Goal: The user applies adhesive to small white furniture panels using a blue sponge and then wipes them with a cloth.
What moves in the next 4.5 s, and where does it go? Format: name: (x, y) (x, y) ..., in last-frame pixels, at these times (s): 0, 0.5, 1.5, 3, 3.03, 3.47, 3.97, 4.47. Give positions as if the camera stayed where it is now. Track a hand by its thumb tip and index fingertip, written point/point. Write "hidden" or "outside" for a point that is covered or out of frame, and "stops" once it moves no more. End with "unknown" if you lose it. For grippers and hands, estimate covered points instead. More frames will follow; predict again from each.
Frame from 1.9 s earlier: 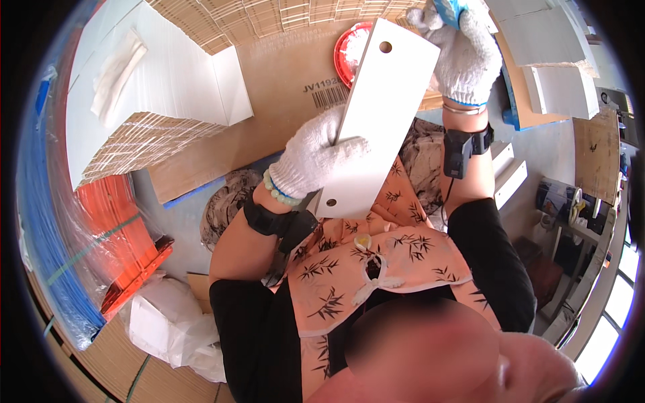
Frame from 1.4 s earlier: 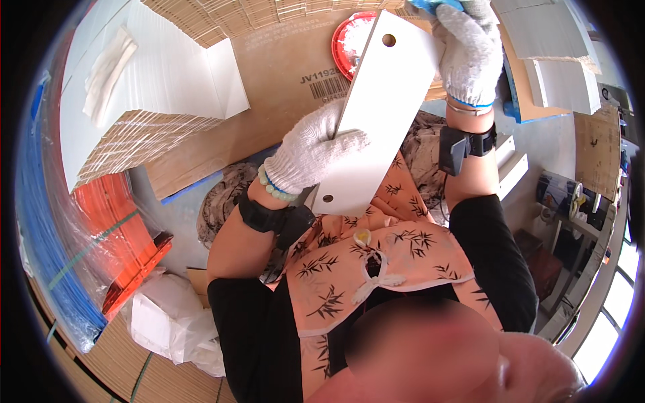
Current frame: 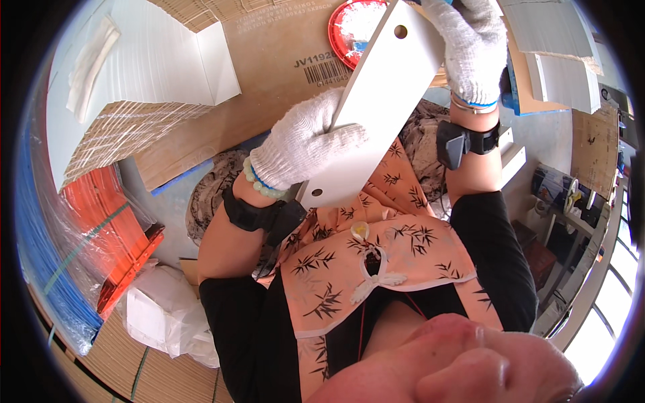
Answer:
white panel with two holes: (377, 105) (377, 106) (371, 107) (314, 79) (308, 72) (258, 64) (276, 62) (276, 55)
blue sponge applicator: (441, 2) (450, 5) hidden hidden hidden (378, 49) (345, 112) (311, 164)
left hand: (363, 131)/(366, 106) (360, 131)/(359, 110) (348, 131)/(353, 101) (295, 87)/(301, 58) (286, 83)/(291, 56) (199, 40)/(210, 25) (198, 42)/(208, 26) (197, 40)/(204, 23)
right hand: (432, 5)/outside (440, 12)/outside outside (430, 3)/outside outside (391, 61)/(383, 38) (352, 133)/(339, 104) (328, 177)/(299, 159)

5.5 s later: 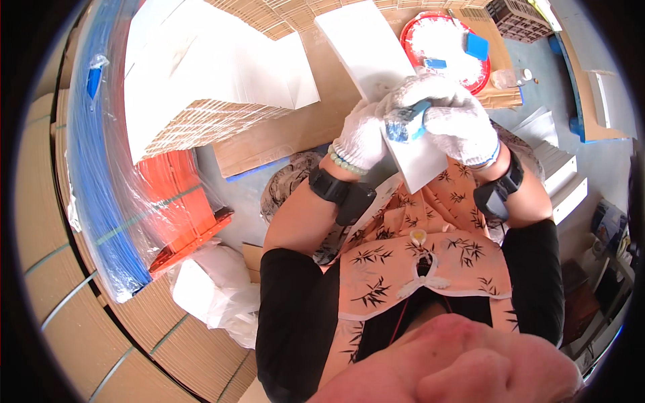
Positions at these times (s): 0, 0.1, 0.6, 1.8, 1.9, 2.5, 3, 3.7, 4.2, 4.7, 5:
white panel with two holes: (381, 89) (384, 89) (357, 82) (403, 96) (402, 99) (433, 123) (383, 79) (509, 155) (560, 180) (557, 169) (548, 166)
blue sponge applicator: (407, 121) (414, 115) (457, 58) (482, 152) (472, 158) (472, 168) (474, 187) (517, 184) (516, 185) (506, 187) (520, 179)
left hand: (400, 102)/(409, 84) (400, 106)/(406, 85) (340, 57)/(377, 36) (380, 83)/(403, 66) (381, 83)/(402, 67) (396, 133)/(404, 86) (373, 70)/(376, 67) (448, 92)/(448, 89) (354, 115)/(351, 115) (357, 140)/(352, 140) (357, 138)/(353, 139)
right hand: (433, 116)/(404, 90) (438, 117)/(406, 93) (480, 43)/(448, 36) (473, 131)/(461, 116) (464, 131)/(451, 128) (468, 146)/(461, 153) (462, 166)/(448, 149) (520, 153)/(504, 145) (524, 172)/(520, 172) (516, 176)/(509, 178) (524, 173)/(521, 168)

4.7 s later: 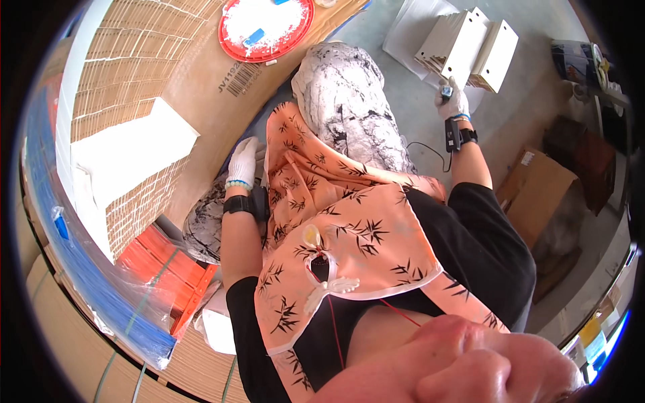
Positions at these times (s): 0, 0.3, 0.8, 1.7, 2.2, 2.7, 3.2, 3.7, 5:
white panel with two holes: (466, 46) (438, 38) stops
plain white panel: hidden hidden (179, 119) (175, 117) (190, 91) (191, 135) (219, 150) (241, 179) (244, 163)
blue sponge applicator: (445, 93) (457, 77) (466, 13) (300, 23) (198, 107) (191, 103) (184, 98) (175, 92) outside
left hand: (255, 137)/(256, 137) (255, 135)/(257, 136) (229, 134)/(232, 132) (187, 122)/(184, 121) (211, 131)/(211, 120) (218, 203)/(211, 184) (269, 217)/(260, 192) (230, 188)/(239, 150) (228, 158)/(223, 141)
right hand: (451, 76)/(445, 81) (459, 68)/(452, 65) outside outside/(280, 14) (207, 99)/(185, 96) outside (158, 20)/(138, 20) (164, 79)/(151, 70) outside

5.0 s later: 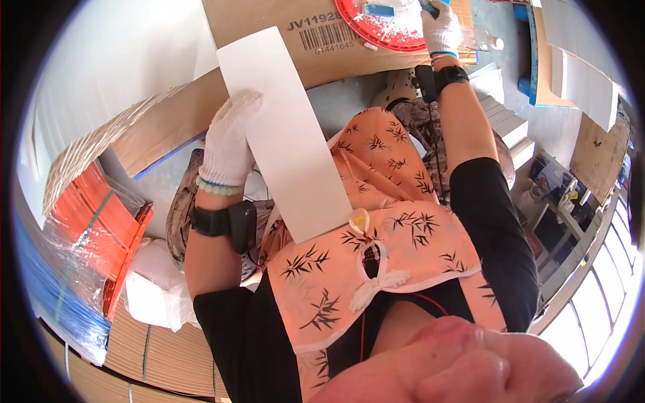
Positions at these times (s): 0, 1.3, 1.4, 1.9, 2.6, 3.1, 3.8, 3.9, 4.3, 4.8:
plain white panel: (287, 136) (295, 140) (294, 140) (296, 132) (327, 112) (333, 109) stops
blue sponge applicator: (429, 6) (426, 12) (424, 11) outside outside outside outside (416, 1) stops
left hand: (265, 121)/(267, 99) (267, 111)/(277, 102) (267, 110)/(276, 102) (277, 114)/(282, 103) (310, 109)/(324, 99) (314, 110)/(331, 95) (311, 107)/(326, 95) stops
right hand: (427, 8)/(431, 4) (422, 11)/(426, 5) (422, 11)/(426, 5) outside outside (456, 9)/outside (432, 14)/outside (428, 16)/outside (426, 16)/outside (424, 18)/outside

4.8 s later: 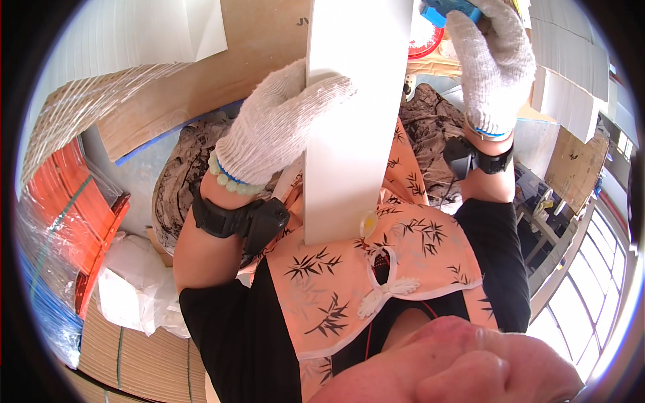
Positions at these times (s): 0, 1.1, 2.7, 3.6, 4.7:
blue sponge applicator: (451, 8) (443, 14) (428, 54) (426, 49) (427, 34)
right hand: (455, 23)/outside (451, 30)/outside (429, 69)/(433, 33) (426, 67)/(432, 29) (432, 53)/(443, 24)

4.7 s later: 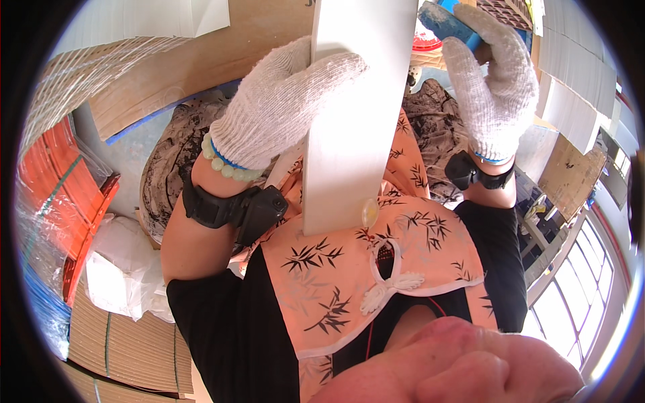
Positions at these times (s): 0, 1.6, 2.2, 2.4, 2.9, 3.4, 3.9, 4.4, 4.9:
plain white panel: (361, 83) (364, 85) (364, 87) (360, 87) (357, 86) (353, 87) (353, 89) (353, 82) (390, 95)
blue sponge applicator: (450, 26) (455, 22) (452, 25) (446, 37) (442, 49) (436, 55) (434, 64) (455, 46) outside
left hand: (349, 63)/(361, 65) (351, 67)/(365, 70) (353, 68)/(361, 70) (352, 67)/(362, 70) (349, 66)/(360, 66) (339, 67)/(350, 68) (338, 70)/(349, 66) (338, 56)/(354, 59) (363, 57)/(380, 64)
right hand: (453, 46)/(467, 19) (455, 37)/(468, 11) (454, 42)/(468, 17) (451, 54)/(461, 26) (442, 65)/(445, 29) (437, 70)/(437, 35) (437, 78)/(436, 43) (464, 56)/(462, 21) (527, 19)/outside

